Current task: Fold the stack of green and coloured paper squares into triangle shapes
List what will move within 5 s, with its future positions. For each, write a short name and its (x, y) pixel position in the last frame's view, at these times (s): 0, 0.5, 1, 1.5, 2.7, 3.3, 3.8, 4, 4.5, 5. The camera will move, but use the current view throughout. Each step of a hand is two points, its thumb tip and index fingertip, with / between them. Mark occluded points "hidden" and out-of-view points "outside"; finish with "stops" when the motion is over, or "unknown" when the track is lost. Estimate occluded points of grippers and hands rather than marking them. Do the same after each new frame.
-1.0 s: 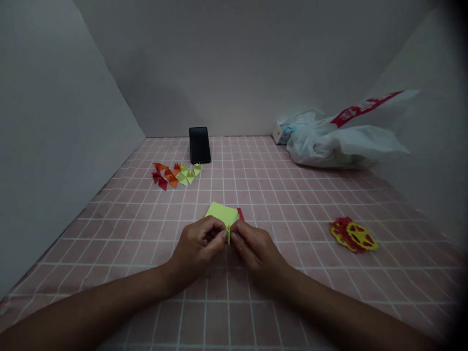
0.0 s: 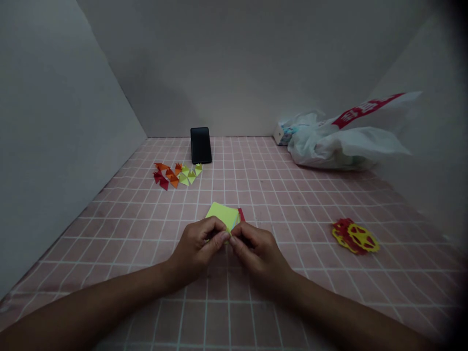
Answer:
folded yellow-green paper triangle: (230, 234) (231, 232) (234, 236) (233, 222) (230, 229) (233, 227) (230, 228) (230, 229) stops
left hand: (228, 234)/(225, 244) (228, 234)/(224, 246) (228, 238)/(225, 250) (226, 232)/(226, 228) (227, 231)/(229, 229) (228, 229)/(225, 226) (227, 227)/(223, 227) (227, 227)/(221, 230) (227, 230)/(220, 231) (224, 228)/(221, 224)
right hand: (230, 239)/(235, 251) (233, 235)/(235, 245) (235, 231)/(236, 244) (234, 229)/(233, 229) (234, 237)/(219, 221) (234, 235)/(225, 222) (239, 228)/(225, 223) (238, 229)/(223, 224) (237, 228)/(223, 224) (235, 233)/(230, 233)

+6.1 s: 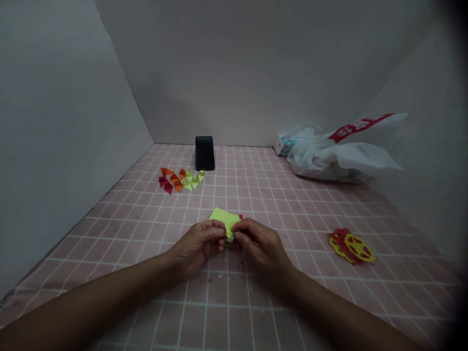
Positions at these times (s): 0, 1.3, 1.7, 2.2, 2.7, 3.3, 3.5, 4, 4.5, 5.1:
left hand: (228, 233)/(226, 230) (229, 231)/(228, 233) (230, 231)/(228, 234) (230, 233)/(224, 237) (230, 234)/(226, 237) (234, 240)/(226, 228) (233, 239)/(225, 230) (233, 240)/(228, 232) (231, 235)/(225, 239) (225, 226)/(225, 240)
right hand: (236, 233)/(232, 236) (239, 233)/(235, 238) (239, 235)/(236, 241) (240, 235)/(236, 246) (239, 237)/(235, 242) (238, 236)/(235, 241) (238, 235)/(236, 240) (238, 236)/(234, 242) (238, 238)/(234, 246) (238, 236)/(234, 241)

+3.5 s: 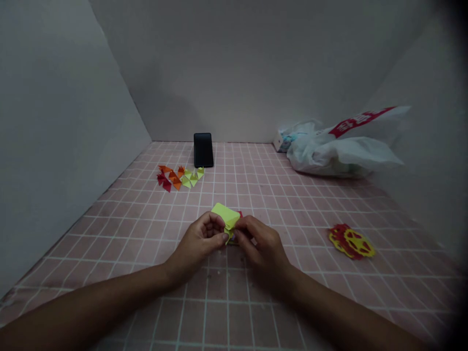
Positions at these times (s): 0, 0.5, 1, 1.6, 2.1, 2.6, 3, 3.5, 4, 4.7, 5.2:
folded yellow-green paper triangle: (229, 233) (229, 234) (230, 236) (227, 233) (229, 232) (227, 232) (210, 202) (178, 190) stops
left hand: (232, 235)/(224, 227) (232, 237)/(227, 229) (230, 232)/(224, 236) (224, 223)/(224, 236) (230, 234)/(227, 226) (230, 235)/(228, 231) (214, 207)/(211, 206) (180, 185)/(178, 180) (179, 188)/(177, 182) (207, 212)/(212, 203) (219, 239)/(225, 211)
right hand: (238, 232)/(235, 236) (237, 233)/(233, 238) (237, 235)/(233, 242) (237, 233)/(233, 238) (237, 231)/(236, 236) (236, 231)/(231, 237) (241, 226)/(238, 215) (240, 227)/(236, 218) (239, 224)/(236, 218) (231, 238)/(226, 216) (230, 242)/(225, 215)

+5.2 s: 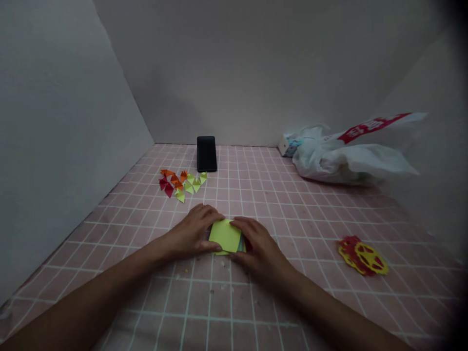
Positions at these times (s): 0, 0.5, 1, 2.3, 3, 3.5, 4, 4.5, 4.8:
yellow-green paper square: (225, 235) (226, 232) (239, 244) (227, 236) (227, 235) stops
left hand: (222, 250)/(229, 221) (224, 246)/(228, 220) (227, 235)/(224, 239) (225, 247)/(227, 236) (225, 245)/(226, 240) (224, 245)/(226, 240) (224, 238)/(225, 242) (226, 256)/(229, 245) (226, 256)/(229, 246)
right hand: (234, 253)/(229, 225) (243, 234)/(236, 237) (251, 229)/(249, 236) (240, 239)/(234, 247) (240, 240)/(232, 247) (239, 241)/(233, 247) (238, 239)/(230, 241) (237, 242)/(230, 244) (237, 246)/(231, 246)

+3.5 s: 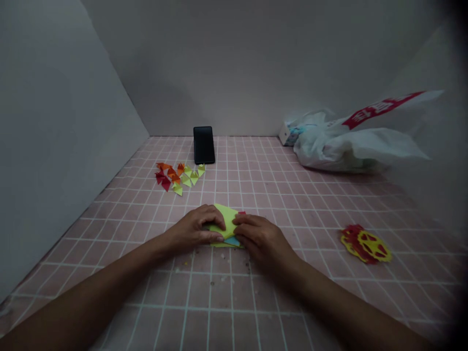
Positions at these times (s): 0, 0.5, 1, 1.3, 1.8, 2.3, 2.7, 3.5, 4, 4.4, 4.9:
yellow-green paper square: (227, 227) (228, 226) (230, 229) (230, 229) (228, 233) (232, 222) (232, 228) (236, 228) (236, 218) (235, 222) (235, 226)
left hand: (223, 238)/(225, 233) (223, 230)/(224, 235) (226, 248)/(229, 237) (226, 249)/(229, 238) (226, 243)/(228, 240) (221, 221)/(223, 222) (224, 218)/(215, 227) (219, 228)/(231, 226) (222, 227)/(226, 227) (223, 226)/(216, 231) (223, 226)/(216, 230)
right hand: (239, 233)/(233, 240) (237, 231)/(230, 233) (237, 234)/(230, 236) (237, 238)/(231, 238) (236, 244)/(234, 244) (251, 223)/(242, 224) (240, 226)/(243, 234) (248, 232)/(236, 224) (244, 232)/(237, 232) (246, 229)/(251, 237) (248, 227)/(253, 239)

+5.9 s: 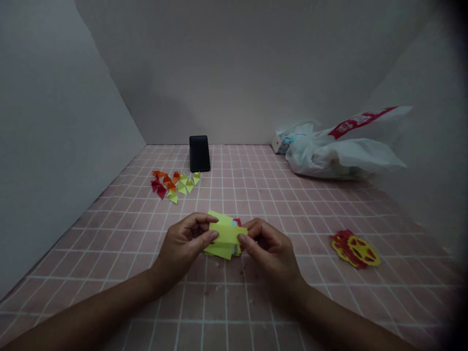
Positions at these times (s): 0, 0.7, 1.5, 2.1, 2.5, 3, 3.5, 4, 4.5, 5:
yellow-green paper square: (228, 234) (227, 235) (226, 235) (226, 236) (226, 237) (222, 243) (219, 242) (222, 246) (224, 246) (226, 243)
left hand: (218, 233)/(217, 223) (217, 233)/(213, 232) (217, 233)/(213, 233) (217, 232)/(212, 233) (217, 232)/(212, 233) (224, 243)/(220, 241) (221, 238)/(218, 243) (223, 241)/(219, 247) (222, 239)/(218, 243) (220, 235)/(220, 232)
right hand: (241, 235)/(246, 248) (239, 234)/(244, 224) (235, 237)/(237, 236) (235, 237)/(239, 241) (236, 236)/(242, 244) (232, 240)/(238, 247) (230, 243)/(230, 247) (229, 246)/(231, 253) (230, 244)/(233, 252) (232, 239)/(237, 249)

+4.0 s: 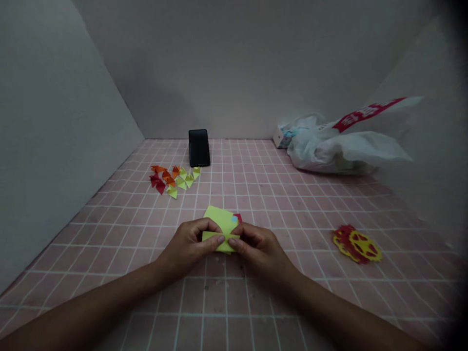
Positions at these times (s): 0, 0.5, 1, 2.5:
left hand: (224, 236)/(219, 242) (222, 234)/(219, 238) (221, 230)/(220, 228) (221, 232)/(218, 236)

